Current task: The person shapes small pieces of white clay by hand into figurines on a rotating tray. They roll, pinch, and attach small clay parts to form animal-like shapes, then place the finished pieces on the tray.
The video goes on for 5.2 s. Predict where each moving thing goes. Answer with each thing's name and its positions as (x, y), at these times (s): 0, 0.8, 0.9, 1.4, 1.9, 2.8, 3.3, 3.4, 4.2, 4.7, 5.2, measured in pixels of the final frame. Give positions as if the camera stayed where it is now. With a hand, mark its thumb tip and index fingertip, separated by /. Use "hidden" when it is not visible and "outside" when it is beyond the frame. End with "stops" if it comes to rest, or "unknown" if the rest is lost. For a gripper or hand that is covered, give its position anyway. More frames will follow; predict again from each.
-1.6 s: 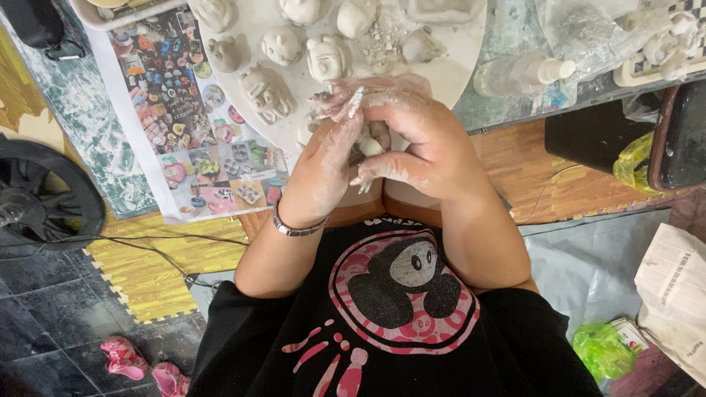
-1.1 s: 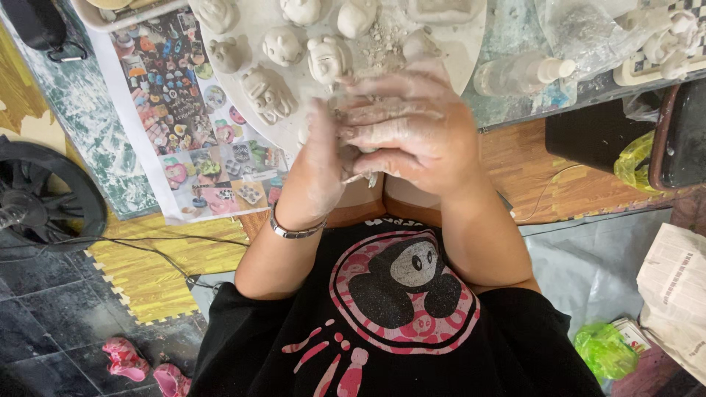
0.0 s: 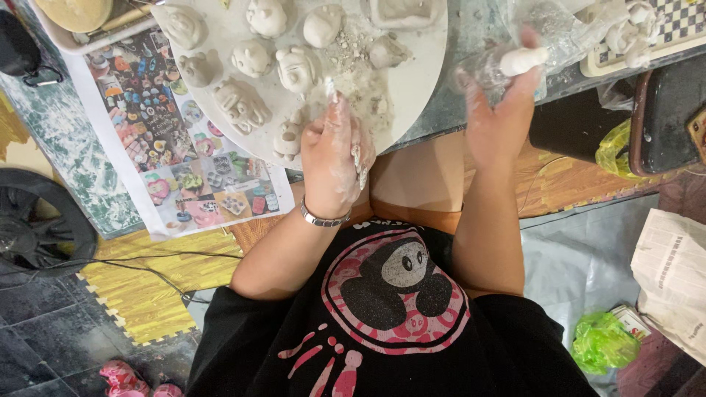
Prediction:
small lump of white clay: hidden (318, 124) (325, 103) (327, 114) (327, 113) (325, 118) hidden hidden hidden hidden (468, 238)
clear spray bottle with white nozzle: (499, 68) (413, 150) (391, 153) (364, 146) (366, 146) (480, 69) (480, 69) (480, 69) (480, 69) hidden hidden
left hand: (336, 100)/(349, 141) (276, 92)/(318, 119) (268, 89)/(321, 93) (284, 95)/(334, 78) (287, 96)/(334, 80) (290, 100)/(323, 75) (350, 170)/(392, 117) (356, 183)/(395, 124) (490, 232)/(501, 207) (495, 228)/(505, 225) (443, 267)/(455, 213)
right hand: (460, 78)/(531, 37) (390, 168)/(434, 66) (373, 168)/(387, 101) (357, 156)/(351, 108) (356, 152)/(353, 108) (546, 111)/(635, 79) (358, 157)/(325, 107) (370, 154)/(331, 116) (495, 196)/(475, 194) (476, 242)/(505, 207) (448, 243)/(469, 212)

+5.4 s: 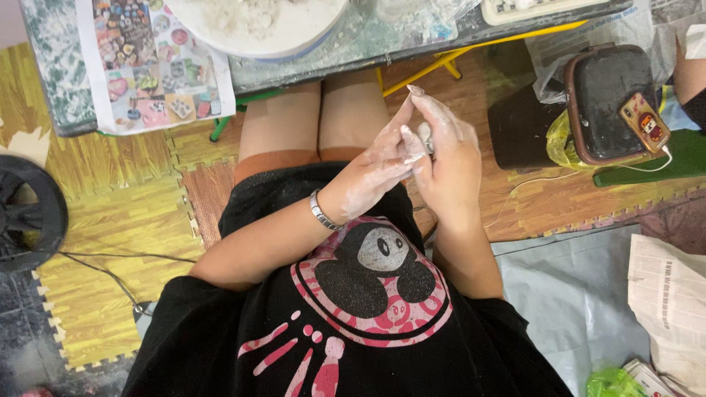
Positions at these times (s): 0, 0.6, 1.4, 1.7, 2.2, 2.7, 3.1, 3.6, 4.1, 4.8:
small lump of white clay: (426, 135) (482, 150) hidden hidden hidden hidden (474, 137) (471, 136) hidden hidden
left hand: (408, 163)/(412, 103) (408, 167)/(429, 116) (414, 118)/(428, 88) (518, 95)/(512, 27) (553, 107)/(547, 46) (533, 114)/(532, 41) (509, 130)/(517, 71) (464, 85)/(497, 77) (479, 124)/(503, 45) (571, 186)/(611, 92)
right hand: (409, 133)/(419, 98) (460, 131)/(467, 136) (468, 111)/(457, 122) (517, 115)/(519, 69) (528, 96)/(553, 57) (530, 100)/(537, 56) (565, 150)/(569, 85) (591, 135)/(600, 55) (568, 96)/(573, 25) (582, 142)/(581, 72)

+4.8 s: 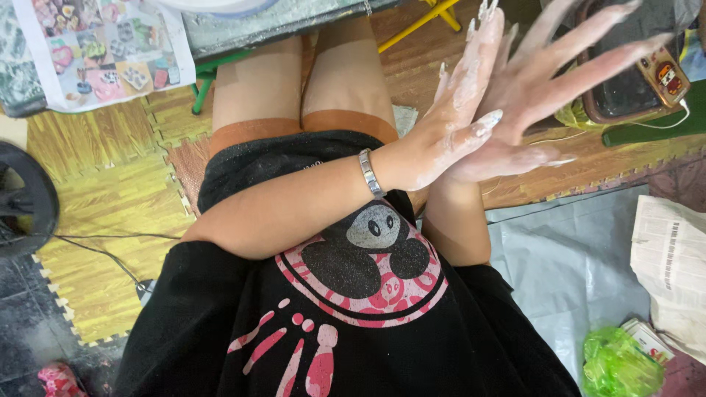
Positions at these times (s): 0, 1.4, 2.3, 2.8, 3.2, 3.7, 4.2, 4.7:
small lump of white clay: hidden hidden (468, 87) (461, 66) (459, 108) (460, 88) (479, 87) hidden
left hand: (572, 160)/(619, 50) (489, 104)/(504, 55) (434, 40)/(464, 26) (460, 71)/(473, 74) (462, 97)/(442, 122) (468, 103)/(444, 87) (483, 105)/(463, 86) (474, 90)/(451, 94)
right hand: (585, 110)/(587, 27) (575, 115)/(552, 70) (436, 107)/(456, 63) (458, 105)/(466, 49) (487, 89)/(455, 98) (483, 82)/(466, 96) (501, 90)/(473, 102) (492, 78)/(470, 102)

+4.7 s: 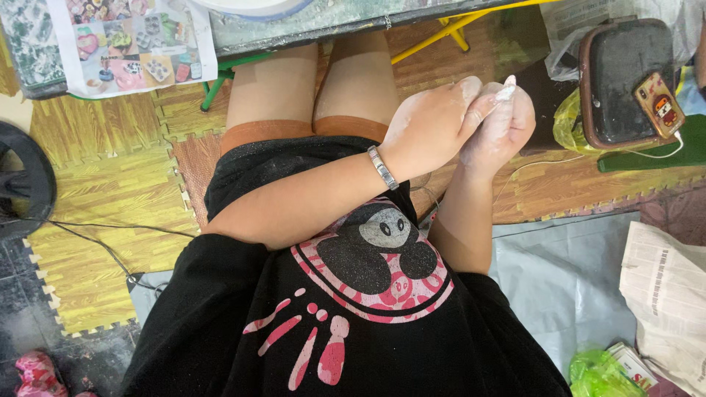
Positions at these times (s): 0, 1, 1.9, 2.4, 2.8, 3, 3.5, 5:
small lump of white clay: hidden hidden hidden hidden (462, 47) (467, 63) hidden hidden
left hand: (494, 101)/(470, 103) (475, 83)/(467, 118) (443, 128)/(445, 119) (430, 60)/(435, 66) (451, 38)/(467, 37) (453, 52)/(470, 48) (479, 91)/(481, 76) (481, 105)/(448, 113)

